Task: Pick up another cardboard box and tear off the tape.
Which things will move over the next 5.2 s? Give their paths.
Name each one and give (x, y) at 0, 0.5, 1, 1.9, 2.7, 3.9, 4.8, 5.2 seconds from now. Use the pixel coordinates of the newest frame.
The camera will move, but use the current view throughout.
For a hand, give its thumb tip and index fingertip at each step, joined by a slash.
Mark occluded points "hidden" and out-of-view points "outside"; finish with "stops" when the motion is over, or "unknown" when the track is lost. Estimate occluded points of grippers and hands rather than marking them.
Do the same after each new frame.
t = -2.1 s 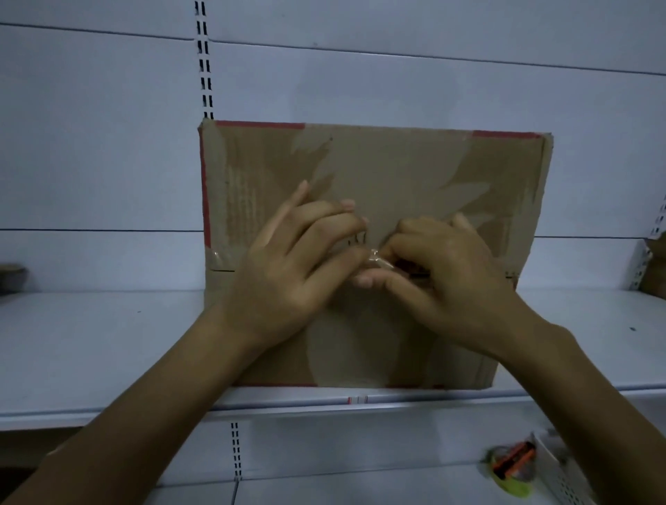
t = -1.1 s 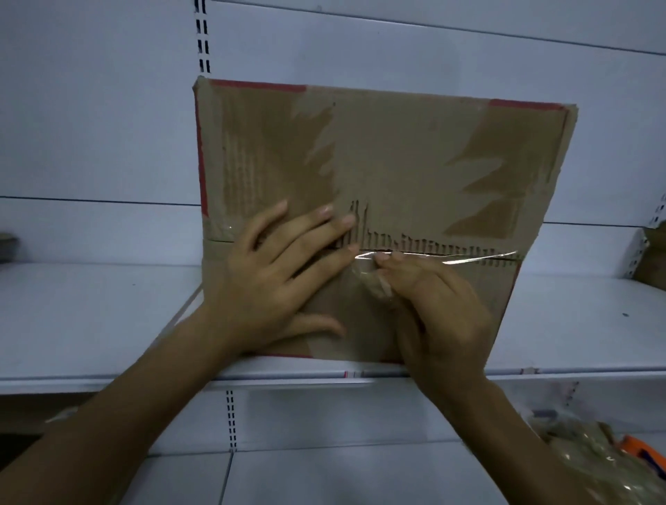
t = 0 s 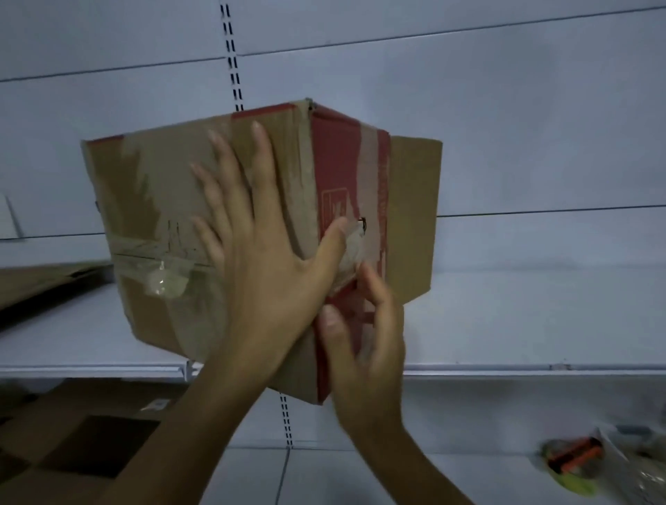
large cardboard box with red print: (260, 245) (269, 247) (263, 245) (288, 233) (293, 232) (313, 225) (224, 224) (210, 228)
strip of clear packing tape: (164, 277) (164, 277) (306, 262) (384, 316) (310, 280) (306, 281) (190, 262) (174, 263)
left hand: (349, 213)/(247, 122) (259, 207)/(177, 137) (270, 206)/(193, 143) (377, 221)/(380, 180) (310, 295)/(309, 284) (326, 272)/(321, 209) (233, 258)/(208, 213) (188, 248)/(215, 223)
right hand: (325, 304)/(359, 255) (297, 280)/(317, 232) (324, 238)/(320, 244) (408, 400)/(400, 402) (327, 307)/(362, 242) (312, 301)/(313, 284) (270, 288)/(282, 272) (217, 254)/(221, 226)

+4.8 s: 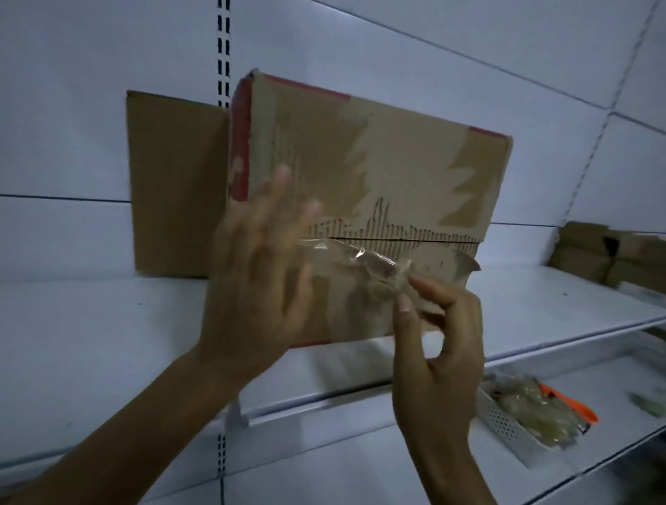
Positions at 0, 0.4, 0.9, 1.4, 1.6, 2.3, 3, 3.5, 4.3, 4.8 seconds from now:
large cardboard box with red print: (349, 213) (301, 215) (317, 226) (327, 222) (326, 223) (314, 218) (311, 214) (306, 212) (344, 216) (397, 216)
strip of clear packing tape: (380, 269) (395, 277) (389, 294) (391, 293) (393, 295) (409, 302) (410, 303) (383, 287) (371, 248) (425, 284)
left hand: (307, 256)/(303, 193) (243, 240)/(239, 203) (245, 239)/(253, 197) (237, 239)/(264, 207) (250, 229)/(265, 209) (258, 252)/(266, 257) (265, 244)/(255, 250) (261, 219)/(255, 238) (325, 283)/(327, 191) (335, 268)/(354, 227)
right hand: (405, 297)/(407, 278) (285, 250)/(298, 212) (282, 267)/(329, 267) (274, 262)/(313, 270) (277, 259)/(314, 268) (284, 258)/(318, 264) (282, 255)/(317, 260) (277, 247)/(311, 249) (400, 230)/(370, 227) (505, 292)/(524, 276)

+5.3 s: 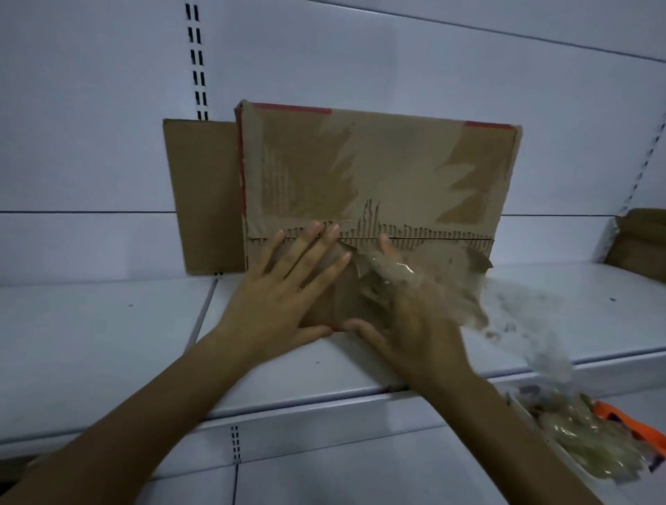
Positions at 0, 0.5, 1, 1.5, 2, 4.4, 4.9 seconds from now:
large cardboard box with red print: (364, 219) (394, 197) (398, 238) (398, 237) (401, 243) (369, 244) (369, 244)
strip of clear packing tape: (458, 297) outside (569, 49) (617, 68) (583, 55) outside (585, 459)
left hand: (336, 318)/(339, 242) (433, 271)/(435, 155) (516, 247)/(438, 173) (532, 248)/(442, 177) (534, 248)/(456, 167) outside (576, 402)/(559, 396)
right hand: (346, 311)/(377, 255) (515, 54)/(498, 70) (483, 143)/(476, 154) (502, 132)/(492, 147) (482, 136)/(473, 143) outside outside/(660, 483)

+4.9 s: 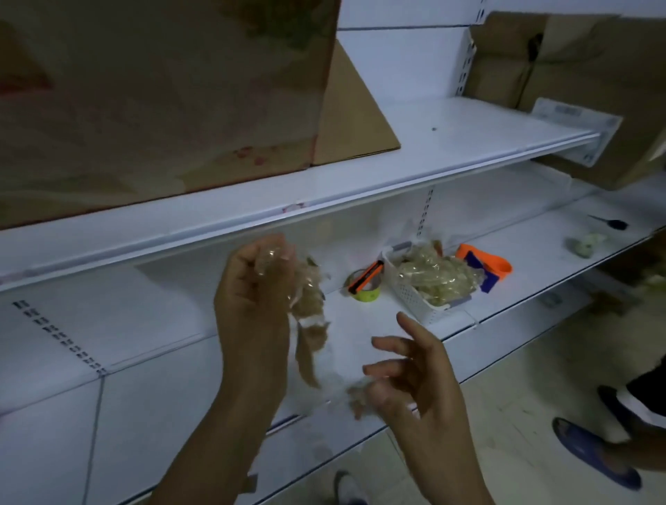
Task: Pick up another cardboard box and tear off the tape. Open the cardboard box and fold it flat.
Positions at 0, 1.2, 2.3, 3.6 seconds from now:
strip of clear packing tape: (302, 307) (455, 256) hidden hidden
left hand: (295, 247)/(289, 245) (463, 255)/(463, 247) (504, 225)/(468, 144) outside
right hand: (364, 400)/(384, 311) (451, 253)/(442, 244) (491, 188)/(465, 164) outside

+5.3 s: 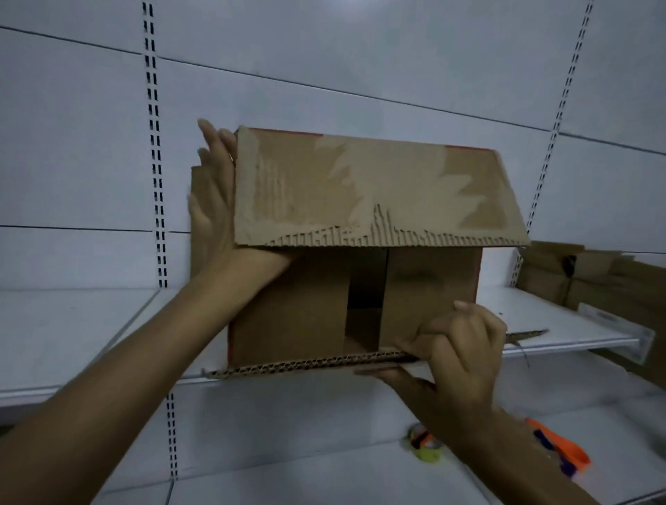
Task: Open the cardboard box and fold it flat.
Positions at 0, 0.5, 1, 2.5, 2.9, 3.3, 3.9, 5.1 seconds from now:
large cardboard box with red print: hidden (353, 287) (337, 280) (377, 347) (375, 344) (353, 355) (330, 395) outside

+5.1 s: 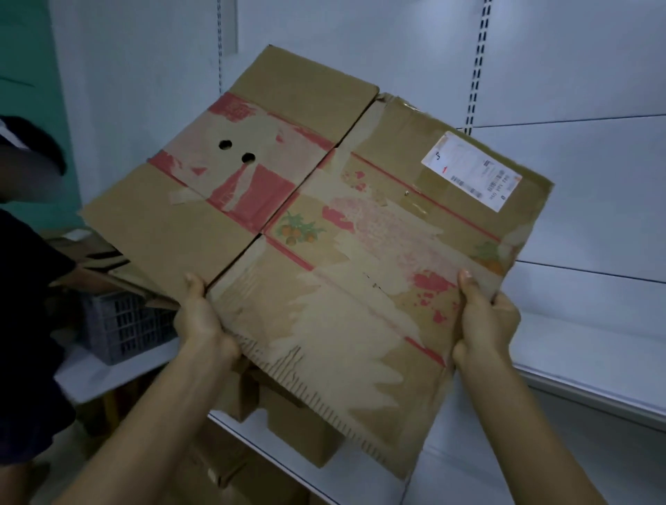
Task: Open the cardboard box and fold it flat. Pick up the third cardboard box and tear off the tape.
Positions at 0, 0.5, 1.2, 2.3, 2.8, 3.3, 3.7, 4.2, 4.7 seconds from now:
large cardboard box with red print: (317, 229) (263, 199) (252, 274) (285, 260) (285, 260) (285, 260) hidden hidden hidden
small plain brown cardboard box: (304, 427) (304, 427) (304, 427) (304, 427) (304, 427) (304, 427) (308, 380) (420, 459) outside
left hand: (189, 266)/(224, 272) (152, 210)/(168, 213) (177, 238)/(153, 239) (226, 375)/(242, 371) (319, 458)/(333, 427) (289, 410)/(304, 383) (302, 399)/(313, 400) (376, 401)/(376, 396) outside
right hand: (463, 269)/(465, 272) (347, 216)/(347, 217) (300, 258)/(300, 269) (251, 465)/(264, 459) (322, 504)/(333, 493) (303, 418)/(336, 395) (313, 418)/(345, 395) (424, 480)/outside outside

